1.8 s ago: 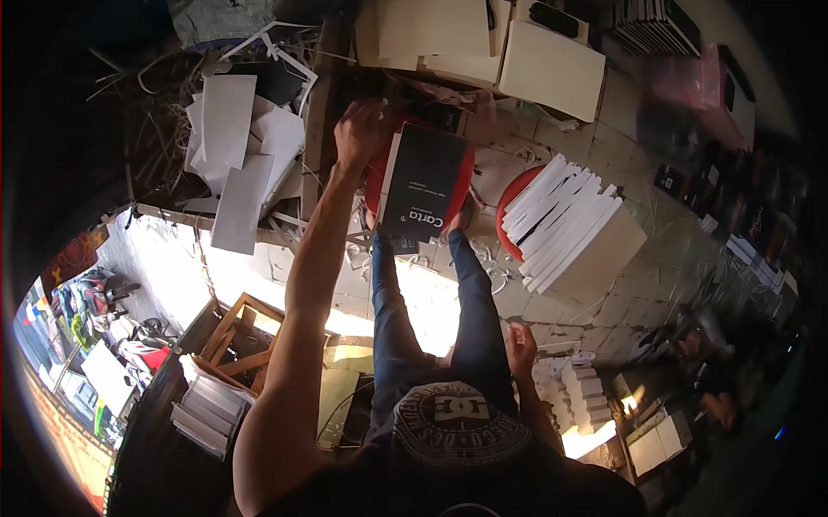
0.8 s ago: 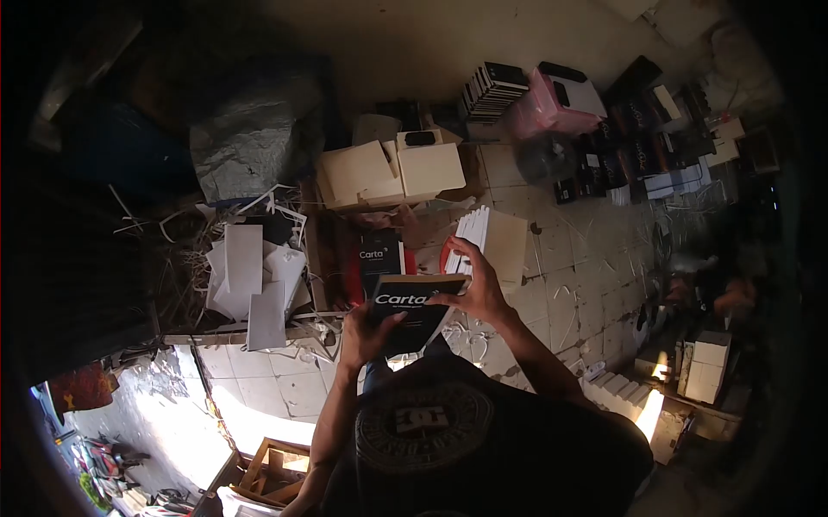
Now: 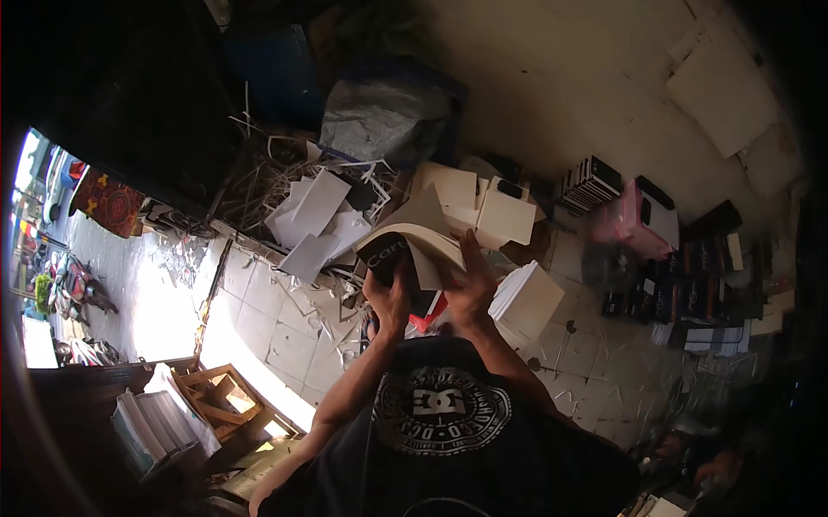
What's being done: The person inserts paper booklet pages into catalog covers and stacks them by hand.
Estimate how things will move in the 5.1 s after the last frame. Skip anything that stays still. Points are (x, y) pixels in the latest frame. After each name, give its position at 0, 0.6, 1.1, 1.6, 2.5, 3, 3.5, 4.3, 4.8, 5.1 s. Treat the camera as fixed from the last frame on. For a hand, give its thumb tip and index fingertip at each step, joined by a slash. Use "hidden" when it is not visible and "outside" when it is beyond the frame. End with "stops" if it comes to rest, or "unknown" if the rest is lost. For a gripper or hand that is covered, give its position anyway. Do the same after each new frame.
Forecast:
Carta booklet with cream pages: (411, 246) (473, 277) (433, 276) (404, 278) (518, 235) (520, 239) (527, 284) (609, 317) (534, 308) (537, 294)
black Carta cover, white inside: hidden hidden (407, 247) (413, 215) (301, 254) (304, 243) (320, 218) stops
left hand: (403, 262)/(398, 253) (396, 252)/(402, 248) (364, 268)/(366, 269) (385, 270)/(388, 261) (239, 280)/(257, 289) (263, 223)/(276, 223) (460, 314)/(460, 303) (275, 324)/(281, 334) (362, 362)/(361, 371) (346, 385)/(341, 392)
right hand: (442, 264)/(461, 236) (500, 272)/(497, 267) (467, 265)/(465, 256) (420, 251)/(425, 241) (557, 228)/(555, 224) (573, 232)/(563, 230) (554, 271)/(543, 271) (632, 312)/(619, 310) (541, 306)/(554, 313) (524, 286)/(544, 283)

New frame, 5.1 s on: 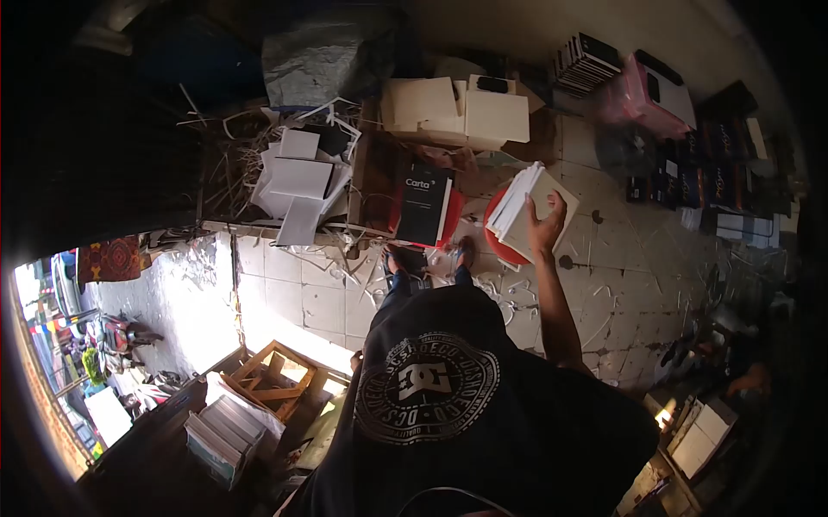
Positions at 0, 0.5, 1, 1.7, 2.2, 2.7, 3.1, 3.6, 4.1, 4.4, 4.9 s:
Carta booklet with cream pages: (424, 204) (415, 209) (415, 210) (396, 190) (397, 194) (374, 201) (369, 199) (383, 186) (423, 162) (408, 177) (416, 189)
black Carta cover, white inside: hidden hidden hidden hidden hidden hidden hidden hidden (343, 204) (359, 183) (350, 221)
left hand: (369, 342)/(368, 349) (306, 313)/(310, 319) (313, 334)/(316, 340) (334, 221)/(361, 217) (314, 234)/(362, 231) (303, 257)/(314, 237) (374, 258)/(304, 239) (322, 296)/(318, 281) (247, 335)/(261, 322) (243, 322)/(262, 308) (306, 338)/(298, 320)
right hand: (526, 200)/(550, 193) (406, 242)/(424, 227) (422, 255)/(419, 236) (415, 243)/(416, 219) (422, 226)/(395, 211) (389, 224)/(389, 194) (386, 223)/(389, 201) (389, 188)/(412, 165) (422, 195)/(435, 169) (397, 205)/(399, 168) (417, 233)/(416, 214)

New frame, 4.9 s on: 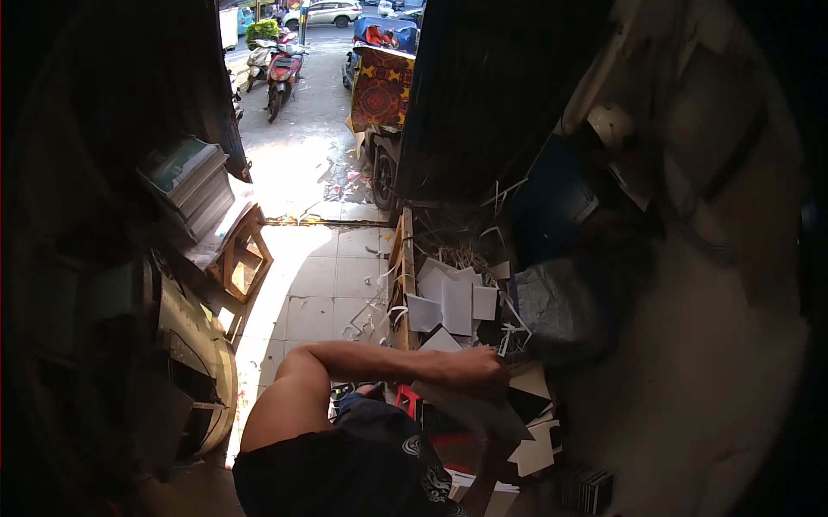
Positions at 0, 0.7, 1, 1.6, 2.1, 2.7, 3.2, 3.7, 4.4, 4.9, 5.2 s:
Carta booklet with cream pages: (498, 420) (519, 425) (537, 436) (538, 441) (520, 487) (502, 513) (495, 504) stops
black Carta cover, white inside: (459, 375) (480, 407) (455, 311) (448, 282) stops
left hand: (491, 405)/(500, 397) (509, 379)/(493, 370) (435, 277)/(435, 292) (505, 379)/(484, 398) (450, 321)/(441, 329) (378, 396)/(359, 398) (348, 401)/(335, 397) (379, 362)/(368, 364) (382, 362)/(371, 362) (352, 363)/(347, 362) (455, 418)/(476, 406)
right hand: (479, 432)/(494, 428) (535, 419)/(536, 420) (593, 442)/(593, 443) (585, 451)/(570, 457) (548, 468)/(541, 482) (532, 505)/(532, 514) (499, 466)/(509, 470) (442, 425)/(445, 442) (441, 431)/(436, 445) (447, 438)/(446, 445) (476, 434)/(480, 434)

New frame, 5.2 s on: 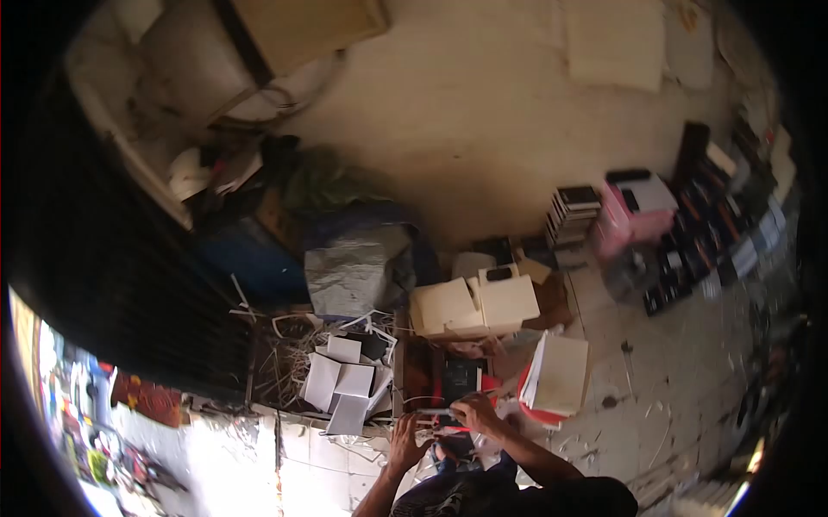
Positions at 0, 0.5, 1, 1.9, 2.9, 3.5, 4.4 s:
Carta booklet with cream pages: (440, 419) (416, 434) (397, 426) (413, 408) (410, 411) (404, 406) (451, 374)
black Carta cover, white inside: hidden hidden hidden hidden (393, 406) (396, 400) (332, 397)
left hand: (430, 440)/(419, 420) (371, 465)/(378, 451) (348, 457)/(349, 444) (345, 437)/(349, 422) (326, 453)/(331, 446) (320, 446)/(330, 441) (409, 423)/(432, 437)
right hand: (455, 415)/(456, 411) (417, 437)/(410, 407) (392, 434)/(384, 417) (411, 404)/(408, 384) (393, 405)/(395, 394) (386, 393)/(394, 386) (469, 349)/(471, 339)

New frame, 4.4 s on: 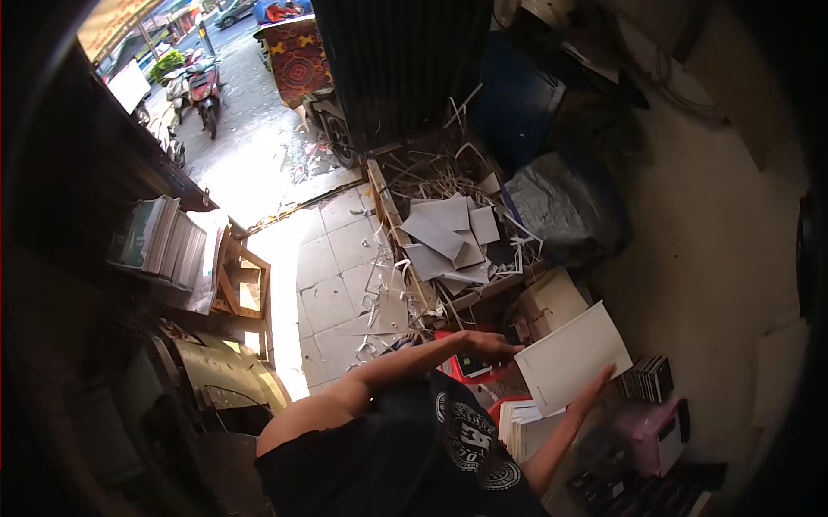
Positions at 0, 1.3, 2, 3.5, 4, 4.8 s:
Carta booklet with cream pages: (573, 358) (565, 436) (566, 432) stops
Carta booklet with cream pages: hidden (499, 354) (499, 354) (517, 350) (527, 324) (525, 344)
left hand: (522, 347)/(507, 368) (405, 346)/(398, 348) (386, 376)/(375, 375) (527, 321)/(527, 330) (533, 323)/(536, 315) (525, 339)/(526, 306)
right hand: (612, 366)/(606, 359) (585, 441)/(585, 448) (587, 425)/(589, 430) (557, 360)/(544, 361) (553, 348)/(573, 335) (547, 353)/(559, 345)

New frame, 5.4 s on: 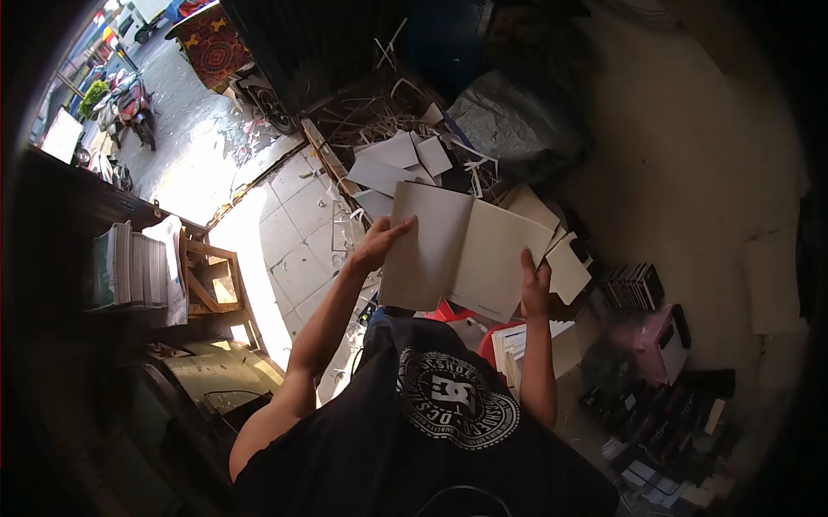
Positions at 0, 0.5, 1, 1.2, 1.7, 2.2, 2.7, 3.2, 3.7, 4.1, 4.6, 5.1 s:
Carta booklet with cream pages: (499, 261) (495, 265) (582, 309) (605, 337) (570, 318) (550, 337) (563, 365) (552, 360) stops
black Carta cover, white inside: (424, 247) (432, 254) (410, 189) (375, 177) (433, 177) stops
Carta booklet with cream pages: hidden hidden (472, 281) (472, 281) (472, 281) (472, 281) (472, 281) (472, 281) (471, 280) (476, 278) (498, 309) (494, 271)
left hand: (413, 220)/(418, 232) (412, 208)/(414, 213) (396, 163)/(396, 183) (365, 156)/(357, 171) (527, 304)/(523, 292) (514, 319)/(508, 321) (374, 271)/(367, 273) (348, 340)/(339, 338) (389, 281)/(385, 282) (373, 278)/(371, 274) (507, 289)/(508, 271) (505, 254)/(504, 247)
right hand: (528, 251)/(525, 241) (527, 252)/(526, 248) (611, 319)/(602, 313) (632, 356)/(624, 346) (602, 333)/(589, 324) (575, 338)/(562, 333) (578, 366)/(576, 371) (565, 367)/(568, 376) (465, 292)/(483, 303) (474, 291)/(486, 295) (551, 304)/(580, 288) (537, 286)/(550, 267)

